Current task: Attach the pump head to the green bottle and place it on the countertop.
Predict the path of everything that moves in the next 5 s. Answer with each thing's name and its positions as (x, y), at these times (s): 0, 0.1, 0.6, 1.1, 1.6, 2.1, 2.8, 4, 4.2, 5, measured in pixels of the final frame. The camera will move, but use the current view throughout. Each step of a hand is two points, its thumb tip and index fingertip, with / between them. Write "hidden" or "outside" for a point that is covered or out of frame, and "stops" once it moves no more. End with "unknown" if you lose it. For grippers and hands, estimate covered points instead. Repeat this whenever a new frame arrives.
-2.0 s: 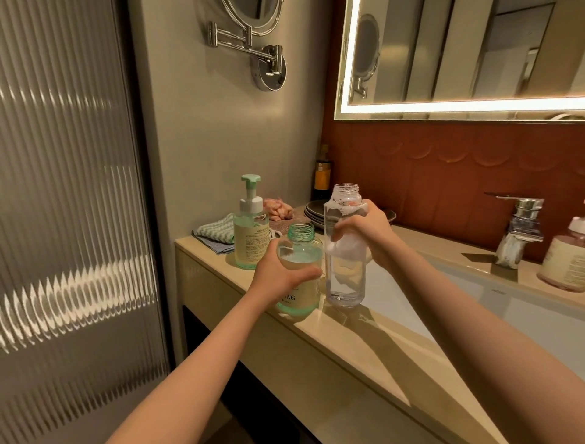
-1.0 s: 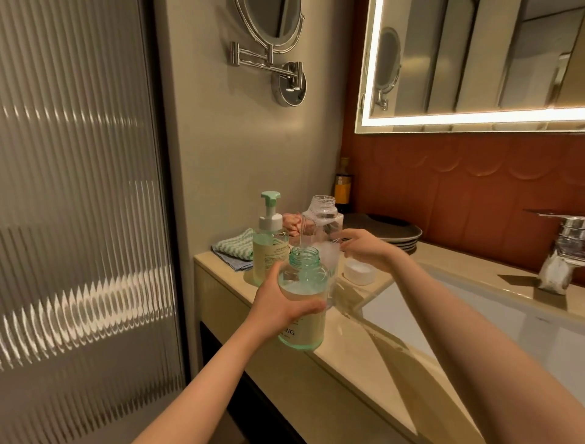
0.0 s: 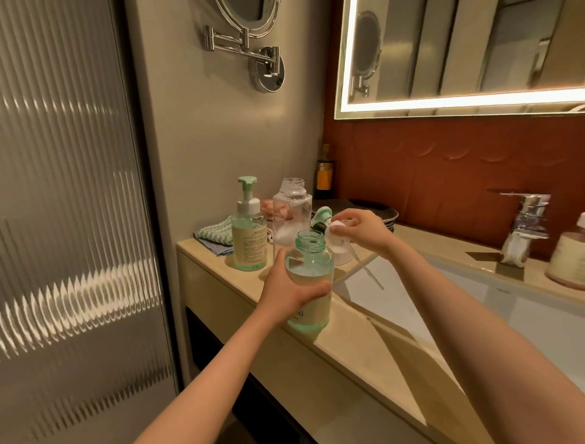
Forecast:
green bottle with cream label: (309, 284) (319, 284) (332, 284) (333, 282) (332, 285) stops
green and white pump head: (336, 229) (342, 218) (362, 140) (358, 127) (336, 207) (337, 220) (336, 233) stops
left hand: (332, 287)/(302, 251) (338, 285)/(312, 252) (355, 281)/(323, 247) (355, 284)/(321, 246) (355, 284)/(319, 247) (353, 282)/(321, 248) (352, 283)/(323, 248) (354, 283)/(325, 248) (360, 285)/(328, 251) (355, 282)/(322, 245)
right hand: (327, 226)/(328, 220) (335, 212)/(338, 204) (358, 134)/(366, 124) (348, 127)/(359, 114) (327, 207)/(338, 192) (327, 224)/(348, 217) (333, 239)/(328, 219) (335, 239)/(344, 210) (322, 238)/(339, 214) (315, 243)/(342, 212)

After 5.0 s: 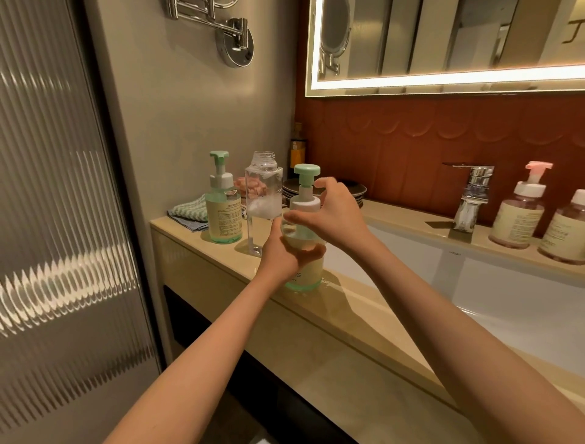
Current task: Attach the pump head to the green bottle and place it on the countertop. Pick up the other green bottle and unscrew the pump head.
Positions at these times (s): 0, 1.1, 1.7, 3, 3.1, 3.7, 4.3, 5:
green bottle with cream label: (303, 254) (304, 254) (310, 253) (387, 200) (388, 199) stops
green and white pump head: (305, 202) (306, 204) (314, 203) (393, 166) stops
left hand: (323, 246)/(293, 215) (323, 245)/(294, 216) (329, 244)/(302, 216) (403, 193)/(377, 177) (401, 190)/(374, 175) (393, 191)/(391, 185) (363, 190)/(357, 184) (266, 135)/(276, 126)
right hand: (284, 209)/(309, 181) (296, 213)/(314, 175) (298, 203)/(321, 182) (376, 201)/(395, 196) (376, 200)/(396, 196) (384, 206)/(398, 199) (376, 205)/(381, 193) (299, 176)/(292, 164)

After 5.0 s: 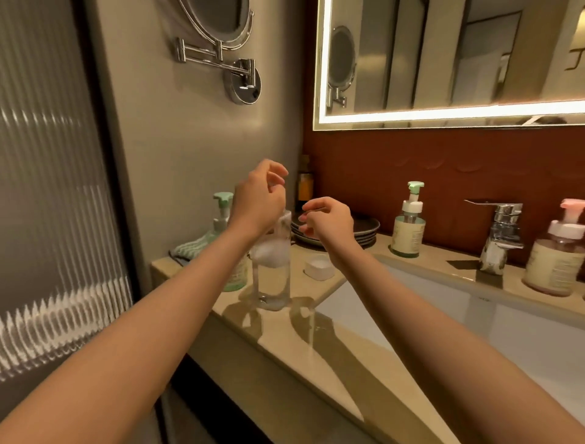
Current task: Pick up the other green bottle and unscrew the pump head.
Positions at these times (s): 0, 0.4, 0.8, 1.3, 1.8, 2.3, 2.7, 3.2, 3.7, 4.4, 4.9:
green bottle with cream label: (234, 270) (234, 270) (227, 262) (209, 269) (273, 299) (322, 304) (311, 306) stops
green and white pump head: (223, 215) (223, 215) (227, 221) (205, 222) (289, 227) (321, 246) (312, 254) stops
left hand: (274, 180)/(285, 169) (236, 226)/(203, 210) (241, 233)/(214, 220) (224, 234)/(191, 218) (296, 270)/(269, 230) (344, 282)/(320, 254) (334, 289)/(314, 257) stops
right hand: (309, 220)/(302, 209) (276, 246)/(260, 238) (272, 250)/(254, 250) (264, 243)/(247, 243) (255, 238)/(286, 232) (299, 250)/(313, 241) (325, 256)/(345, 221) (290, 262)/(321, 231) (289, 259)/(317, 230) (278, 266)/(308, 243) (299, 267)/(315, 232)

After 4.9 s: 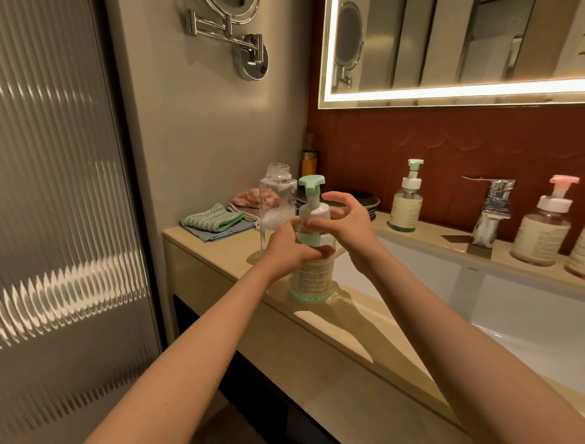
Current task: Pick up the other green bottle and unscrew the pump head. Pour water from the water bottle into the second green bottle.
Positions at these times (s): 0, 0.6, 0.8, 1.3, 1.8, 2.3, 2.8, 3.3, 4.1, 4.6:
clear plastic water bottle: (277, 209) (277, 209) (277, 209) (277, 209) (277, 209) (277, 202) (283, 195) (340, 208) (358, 211) (366, 202)
green bottle with cream label: (312, 264) (311, 261) (311, 259) (305, 258) (304, 258) (294, 257) (291, 257) (292, 257) stops
green and white pump head: (314, 213) (347, 137) (352, 128) (325, 209) hidden hidden hidden hidden hidden hidden
left hand: (332, 251)/(316, 224) (334, 250)/(319, 225) (334, 248)/(318, 223) (329, 248)/(311, 220) (324, 248)/(304, 215) (317, 247)/(294, 219) (314, 248)/(285, 215) (315, 246)/(287, 215) (321, 240)/(293, 215) (320, 239)/(292, 215)
right hand: (304, 226)/(319, 198) (339, 134)/(353, 128) (343, 123)/(363, 113) (321, 221)/(326, 203) (310, 236)/(314, 231) (299, 208)/(291, 191) (266, 186)/(278, 182) (310, 202)/(321, 176) (323, 226)/(326, 181) (327, 217)/(324, 173)

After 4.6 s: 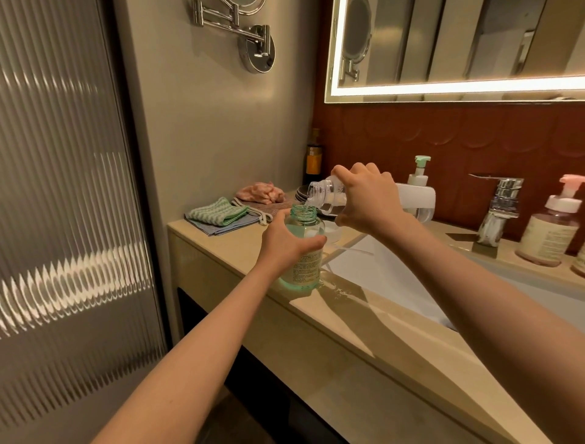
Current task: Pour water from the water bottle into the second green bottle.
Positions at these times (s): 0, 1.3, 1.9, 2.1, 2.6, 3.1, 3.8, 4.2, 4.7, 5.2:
right hand: (333, 213)/(331, 168) (335, 210)/(330, 165) (337, 209)/(332, 166) (339, 208)/(332, 164) (338, 206)/(330, 163) stops

